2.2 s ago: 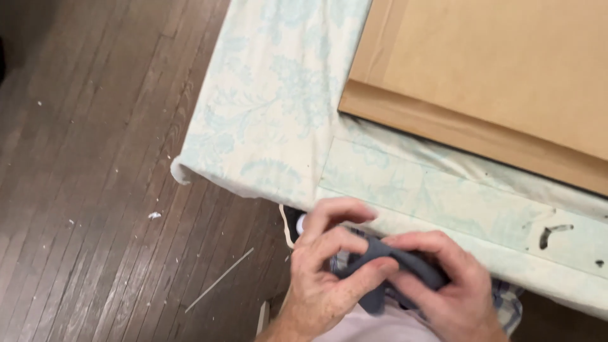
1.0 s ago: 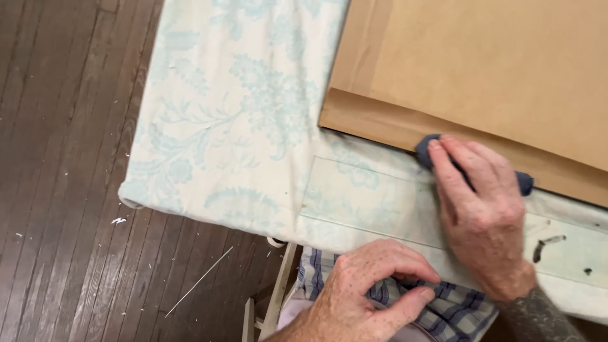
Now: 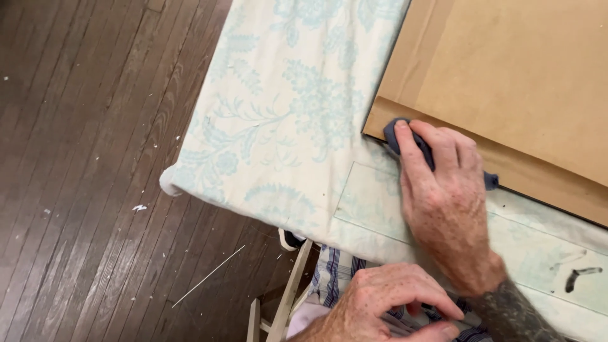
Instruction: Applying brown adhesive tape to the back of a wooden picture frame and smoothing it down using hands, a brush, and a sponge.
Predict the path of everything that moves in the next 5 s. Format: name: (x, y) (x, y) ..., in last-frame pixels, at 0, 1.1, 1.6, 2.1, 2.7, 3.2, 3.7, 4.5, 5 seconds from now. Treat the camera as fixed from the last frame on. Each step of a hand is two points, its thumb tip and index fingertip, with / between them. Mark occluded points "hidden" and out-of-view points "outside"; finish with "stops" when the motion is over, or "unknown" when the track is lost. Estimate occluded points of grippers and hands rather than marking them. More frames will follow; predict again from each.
dark blue folded cloth: (425, 152) (578, 204) outside outside (473, 171) (432, 149) (407, 137) (436, 153) (588, 214)
left hand: (465, 324)/(461, 314) outside outside outside outside/(480, 329) outside/(453, 328) outside/(458, 340) outside outside
right hand: (399, 155)/(399, 120) (567, 215)/(571, 179) outside outside (451, 175)/(449, 138) (406, 164)/(402, 121) (378, 150)/(375, 107) (408, 165)/(404, 123) (562, 218)/(572, 180)

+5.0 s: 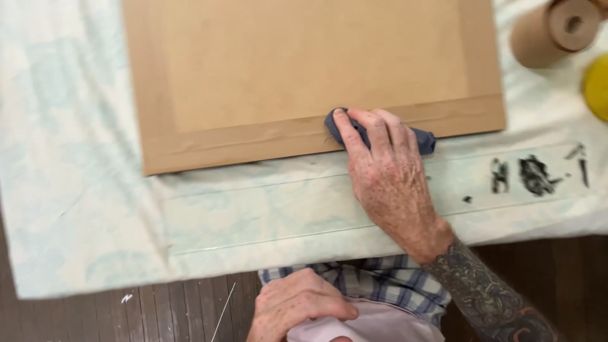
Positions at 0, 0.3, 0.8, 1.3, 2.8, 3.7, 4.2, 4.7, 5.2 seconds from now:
dark blue folded cloth: (371, 133) (466, 125) (518, 126) (525, 113) (457, 110) (361, 107) (177, 121) (156, 132) (161, 146)
left hand: (334, 328)/(358, 313) (415, 302)/(424, 297) (436, 275)/(437, 287) (434, 292)/(441, 284) (363, 306)/(361, 282) (327, 321)/(329, 294) (223, 276)/(200, 251) (230, 295)/(211, 273) (232, 304)/(223, 277)
right hand: (359, 145)/(339, 112) (440, 135)/(441, 98) (506, 135)/(501, 101) (506, 123)/(507, 86) (432, 143)/(409, 124) (343, 152)/(319, 132) (171, 165)/(145, 156) (162, 176)/(130, 164) (158, 178)/(125, 171)

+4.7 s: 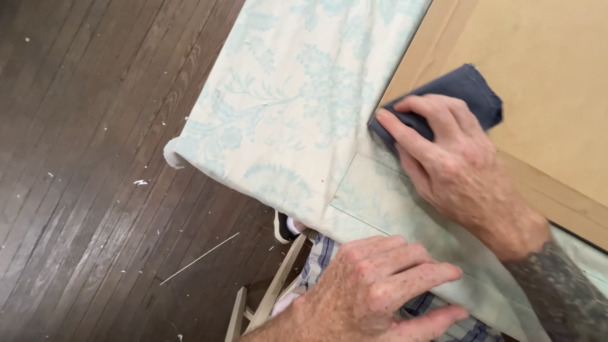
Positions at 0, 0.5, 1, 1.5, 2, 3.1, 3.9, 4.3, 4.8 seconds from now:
dark blue folded cloth: (442, 105) (433, 118) (445, 116) (447, 101) (472, 122) (463, 110) (466, 116) (599, 201) outside
left hand: (467, 307)/(455, 273) (463, 315)/(453, 281) (458, 317)/(451, 285) (460, 323)/(456, 289) (458, 318)/(449, 288) (463, 337)/(458, 307) outside/(484, 315) (518, 322)/(518, 294) (506, 269)/(515, 233)
right hand: (397, 140)/(384, 113) (389, 139)/(372, 115) (394, 141)/(379, 124) (398, 109)/(389, 91) (418, 135)/(409, 116) (403, 126)/(389, 113) (403, 136)/(392, 122) (530, 203)/(525, 188) (573, 226)/(579, 206)

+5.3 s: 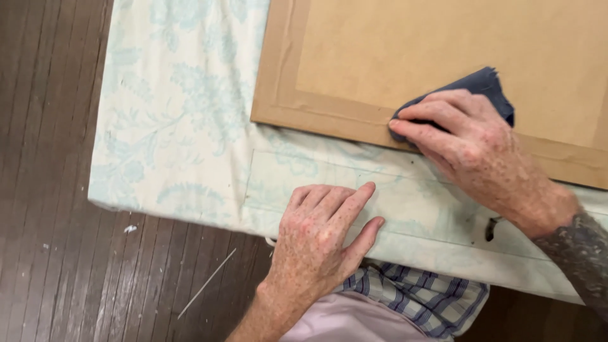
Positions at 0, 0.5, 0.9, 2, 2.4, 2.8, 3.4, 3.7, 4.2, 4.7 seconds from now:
dark blue folded cloth: (458, 103) (451, 118) (445, 115) (580, 166) outside outside outside outside (583, 177) (402, 141)
left hand: (379, 217)/(372, 188) (381, 231)/(376, 201) (388, 237)/(384, 207) (448, 263)/(451, 236) (455, 263)/(461, 238) (455, 265)/(461, 237) (452, 265)/(459, 238) (446, 265)/(454, 235) (431, 260)/(431, 231) (376, 258)/(369, 233)
right hand: (407, 135)/(394, 123) (416, 118)/(409, 104) (394, 138)/(382, 123) (499, 182)/(517, 148) (584, 195)/(597, 163) outside outside outside (523, 185)/(513, 168) (358, 147)/(345, 138)

